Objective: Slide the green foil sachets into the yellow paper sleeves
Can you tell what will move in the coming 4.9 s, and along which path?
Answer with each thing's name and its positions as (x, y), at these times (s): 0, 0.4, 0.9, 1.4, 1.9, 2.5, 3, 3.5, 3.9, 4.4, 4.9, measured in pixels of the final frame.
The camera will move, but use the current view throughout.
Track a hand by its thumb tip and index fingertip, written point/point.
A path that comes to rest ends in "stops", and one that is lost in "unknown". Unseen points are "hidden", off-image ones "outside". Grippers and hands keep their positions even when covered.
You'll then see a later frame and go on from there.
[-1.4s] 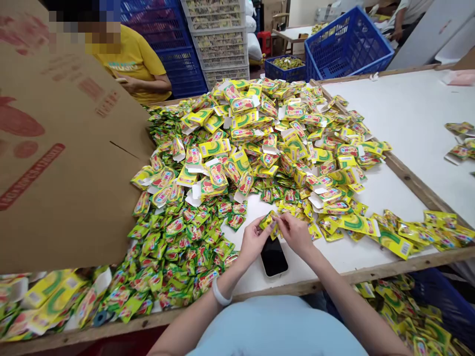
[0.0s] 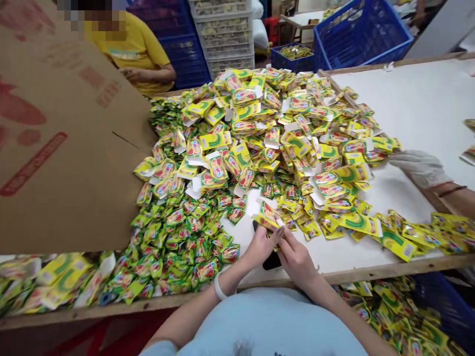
small stack of green and yellow sachets: (281, 240) (292, 214) (284, 246) hidden hidden hidden hidden hidden hidden hidden hidden
yellow paper sleeve: (269, 218) (273, 243) (273, 257) (276, 263) (283, 263) hidden hidden hidden hidden hidden hidden
small stack of green and yellow sachets: hidden hidden hidden hidden hidden (241, 213) (274, 219) (295, 214) (277, 236) (283, 229) (280, 245)
yellow paper sleeve: (244, 180) (244, 180) (244, 180) (244, 180) (244, 180) (244, 180) (244, 180) (254, 191) (253, 219) (268, 248) (272, 253)
left hand: (281, 223)/(281, 219) (287, 251)/(284, 248) (290, 275)/(284, 273) (289, 289)/(285, 283) (295, 288)/(297, 261) (238, 215)/(242, 208) (268, 224)/(275, 218) (238, 195)/(246, 190) (261, 223)/(265, 204) (283, 260)/(282, 249) (283, 274)/(285, 242)
right hand: (282, 246)/(270, 240) (293, 220)/(293, 216) (287, 250)/(282, 249) (291, 259)/(284, 261) (295, 262)/(296, 272) (286, 206)/(285, 207) (275, 220)/(276, 208) (293, 221)/(292, 217) (275, 234)/(272, 233) (277, 233)/(274, 232) (281, 251)/(287, 261)

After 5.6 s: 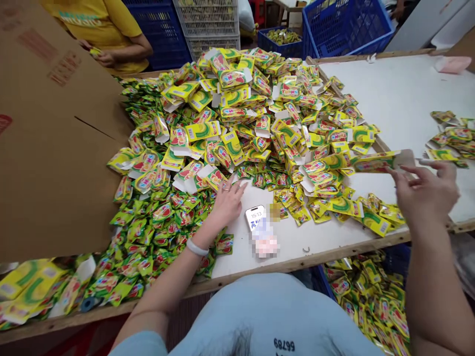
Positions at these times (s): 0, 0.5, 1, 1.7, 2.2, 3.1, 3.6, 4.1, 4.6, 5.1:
small stack of green and yellow sachets: hidden (250, 197) (267, 211) (283, 208) (290, 206) (272, 238) hidden hidden hidden hidden
yellow paper sleeve: (215, 178) (215, 178) (215, 178) (229, 177) (234, 194) (251, 247) (275, 241) hidden hidden hidden
small stack of green and yellow sachets: hidden hidden hidden hidden hidden hidden hidden hidden (238, 210) (266, 212)
left hand: (248, 202)/(254, 186) (247, 196)/(251, 194) (266, 219)/(264, 205) (235, 183)/(211, 166) unknown
right hand: (377, 173)/(382, 171) (286, 196)/(284, 202) (267, 214)/(267, 201) (296, 217)/(285, 212) (294, 211)/(294, 206) (273, 241)/(264, 241) (301, 246)/(291, 243) unknown

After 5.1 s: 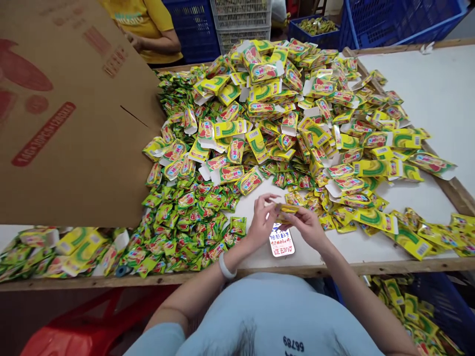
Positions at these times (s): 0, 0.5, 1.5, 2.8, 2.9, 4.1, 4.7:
small stack of green and yellow sachets: (286, 211) (317, 204) (288, 229) hidden hidden hidden hidden
yellow paper sleeve: (251, 181) (246, 182) (277, 235) outside stops
small stack of green and yellow sachets: hidden hidden hidden (272, 199) (271, 199) (275, 210) (294, 194)
yellow paper sleeve: hidden hidden hidden hidden hidden (262, 187) (273, 208)
left hand: (277, 201)/(279, 200) (253, 190)/(251, 183) (290, 261)/(291, 222) (264, 194)/(264, 196) (261, 192)/(267, 193) (263, 195)/(255, 178) (301, 228)/(286, 219)
right hand: (287, 214)/(281, 210) (317, 204)/(314, 200) (296, 231)/(292, 233) (272, 208)/(280, 209) (268, 205)/(277, 207) (274, 214)/(272, 207) (295, 195)/(287, 193)

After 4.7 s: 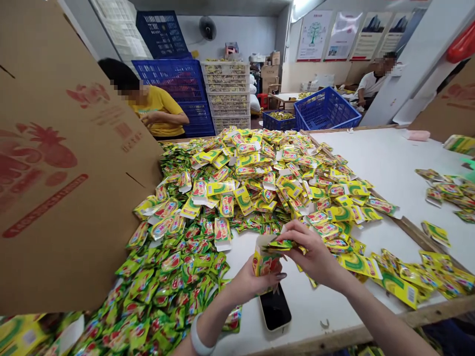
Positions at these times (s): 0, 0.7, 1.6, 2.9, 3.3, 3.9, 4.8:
small stack of green and yellow sachets: (279, 245) (286, 277) hidden hidden hidden hidden hidden
yellow paper sleeve: (263, 261) (278, 286) (392, 212) hidden hidden hidden hidden
bunch of yellow sachets: (442, 273) (442, 273) (442, 273) (442, 273) (401, 243) hidden hidden
left hand: (289, 280)/(277, 273) (291, 315)/(287, 261) (255, 253)/(255, 233) unknown
right hand: (281, 246)/(274, 244) (298, 281)/(293, 293) (383, 228)/(382, 219) (360, 240)/(367, 231) (385, 238)/(401, 236) (351, 212)/(351, 209) (386, 198)/(399, 197)

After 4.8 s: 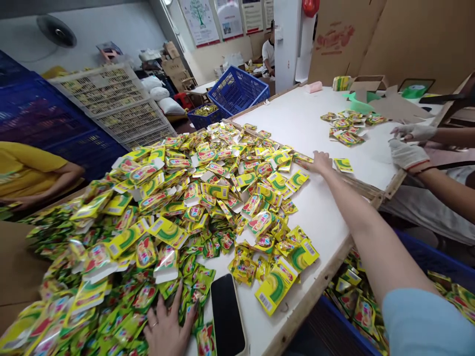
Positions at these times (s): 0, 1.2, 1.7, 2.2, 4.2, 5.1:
small stack of green and yellow sachets: hidden hidden hidden hidden (237, 307) (216, 291)
right hand: (303, 163)/(312, 157) (294, 164)/(301, 161) (295, 185)/(295, 188) (308, 175)/(310, 167) (236, 312)/(243, 300) (210, 294)/(219, 293)

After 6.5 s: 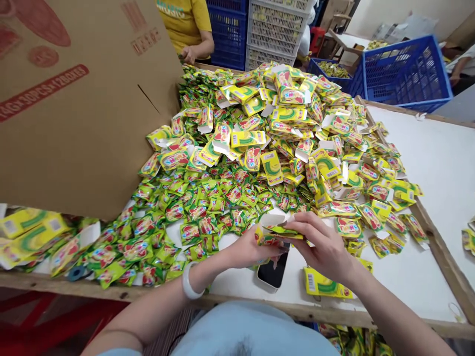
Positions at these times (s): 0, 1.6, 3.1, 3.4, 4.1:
yellow paper sleeve: (270, 229) (421, 226) (430, 220) stops
small stack of green and yellow sachets: hidden hidden (288, 225) (313, 222) (375, 214)
left hand: (290, 255)/(279, 250) (273, 220)/(270, 210) unknown
right hand: (291, 234)/(281, 229) (411, 244)/(412, 235) (290, 228)/(282, 226) (310, 223)/(306, 220) (356, 220)/(355, 215)

